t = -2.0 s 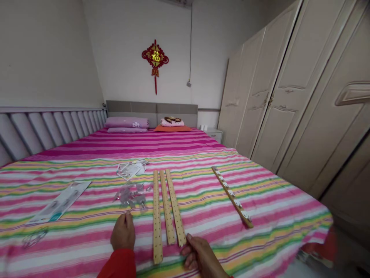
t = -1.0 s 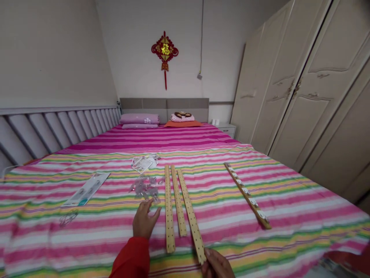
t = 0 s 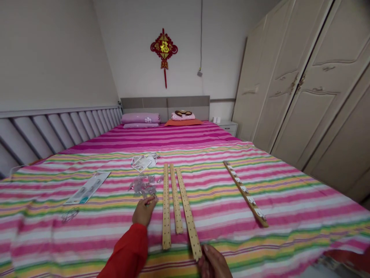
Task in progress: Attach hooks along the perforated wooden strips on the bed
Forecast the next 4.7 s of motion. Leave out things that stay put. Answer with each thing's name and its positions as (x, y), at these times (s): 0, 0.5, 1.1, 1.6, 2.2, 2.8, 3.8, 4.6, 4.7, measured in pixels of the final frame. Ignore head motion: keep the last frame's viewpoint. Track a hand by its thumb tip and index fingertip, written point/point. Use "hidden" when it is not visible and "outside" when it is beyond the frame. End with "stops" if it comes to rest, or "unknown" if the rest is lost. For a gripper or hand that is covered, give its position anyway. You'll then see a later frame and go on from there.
clear adhesive hook: (151, 197) (146, 203) (181, 231) (193, 241) (210, 239) (196, 241) (195, 244) stops
left hand: (157, 199)/(154, 198) (144, 205)/(144, 204) (177, 237)/(177, 235) (186, 254)/(189, 251) (188, 250)/(189, 253) (189, 238)/(194, 240) (194, 231)/(194, 239) (194, 228)/(195, 235) (194, 229)/(195, 236)
right hand: (205, 244)/(201, 256) (206, 244)/(199, 251) (200, 257)/(198, 253) (200, 249)/(200, 257) (216, 244)/(217, 258) (201, 243)/(207, 259) (199, 238)/(205, 258) (193, 229)/(197, 239) (194, 230)/(196, 238)

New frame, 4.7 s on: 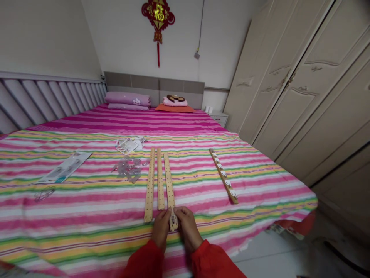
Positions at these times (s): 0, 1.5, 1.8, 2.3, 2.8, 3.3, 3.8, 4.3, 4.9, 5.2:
clear adhesive hook: hidden hidden (132, 180) (130, 176) (158, 193) (174, 201) (177, 194) (176, 196) stops
right hand: (174, 207)/(175, 214) (187, 210)/(181, 216) (191, 206)/(185, 209) (191, 204)/(187, 211) (181, 199)/(178, 202) (182, 200)/(181, 205) (183, 196)/(185, 203) (181, 197)/(184, 204) (180, 196)/(183, 203) (179, 196)/(175, 188)

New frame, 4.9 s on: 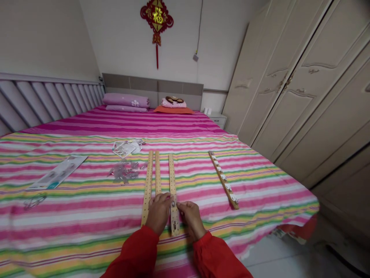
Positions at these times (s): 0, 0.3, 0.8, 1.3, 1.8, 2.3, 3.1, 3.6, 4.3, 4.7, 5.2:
clear adhesive hook: hidden hidden hidden hidden hidden (140, 165) (172, 198) (176, 200) (180, 188) (174, 188) (173, 188)
left hand: (169, 204)/(177, 199) (171, 202)/(177, 199) (170, 203)/(177, 197) (156, 192)/(158, 187) (141, 167)/(140, 169) (140, 167)/(140, 169) (165, 195)/(169, 192) (173, 204)/(174, 203) (164, 197)/(168, 194) (165, 195)/(172, 187) (165, 195)/(173, 186)
right hand: (179, 202)/(182, 209) (178, 202)/(174, 194) (177, 203)/(172, 194) unknown

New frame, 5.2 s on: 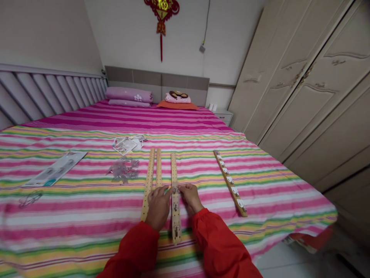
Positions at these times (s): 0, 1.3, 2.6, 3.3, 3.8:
left hand: (166, 197)/(175, 188) (172, 192)/(174, 194) stops

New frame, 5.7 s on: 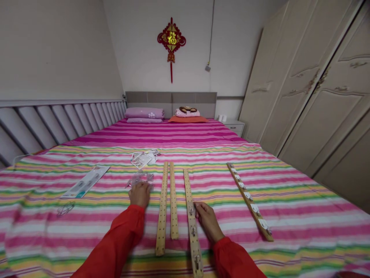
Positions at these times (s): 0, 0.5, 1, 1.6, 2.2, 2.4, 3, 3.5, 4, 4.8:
clear adhesive hook: hidden (147, 187) (149, 193) (179, 212) (186, 218) (187, 218) (191, 221) (192, 227) (188, 229) (191, 225)
left hand: (148, 187)/(149, 185) (145, 190)/(146, 189) (148, 196)/(147, 194) (168, 221)/(175, 215) (182, 218)/(180, 215) (183, 219)/(181, 216) (187, 235)/(189, 233) (188, 234)/(191, 224) (190, 235)/(189, 220) (190, 233)/(183, 223)

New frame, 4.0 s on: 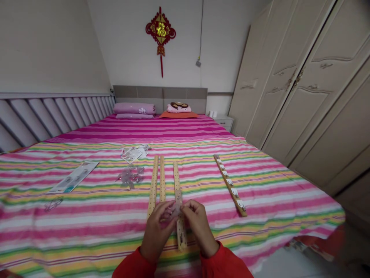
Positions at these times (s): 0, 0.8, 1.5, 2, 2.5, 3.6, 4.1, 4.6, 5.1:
clear adhesive hook: (173, 211) (176, 207) (178, 189) (178, 182) (177, 185) (177, 186) (177, 186) (177, 189) (178, 190)
left hand: (175, 215)/(175, 203) (175, 213)/(170, 206) (177, 187)/(174, 190) (178, 182)/(175, 183) (174, 184)/(174, 185) (177, 185)/(179, 186) unknown
right hand: (182, 207)/(186, 213) (184, 205)/(185, 214) (183, 188)/(183, 192) (181, 183)/(182, 186) (180, 184)/(182, 188) (180, 185)/(175, 182) (180, 185)/(177, 178) (177, 188)/(174, 190) (180, 188)/(177, 189)

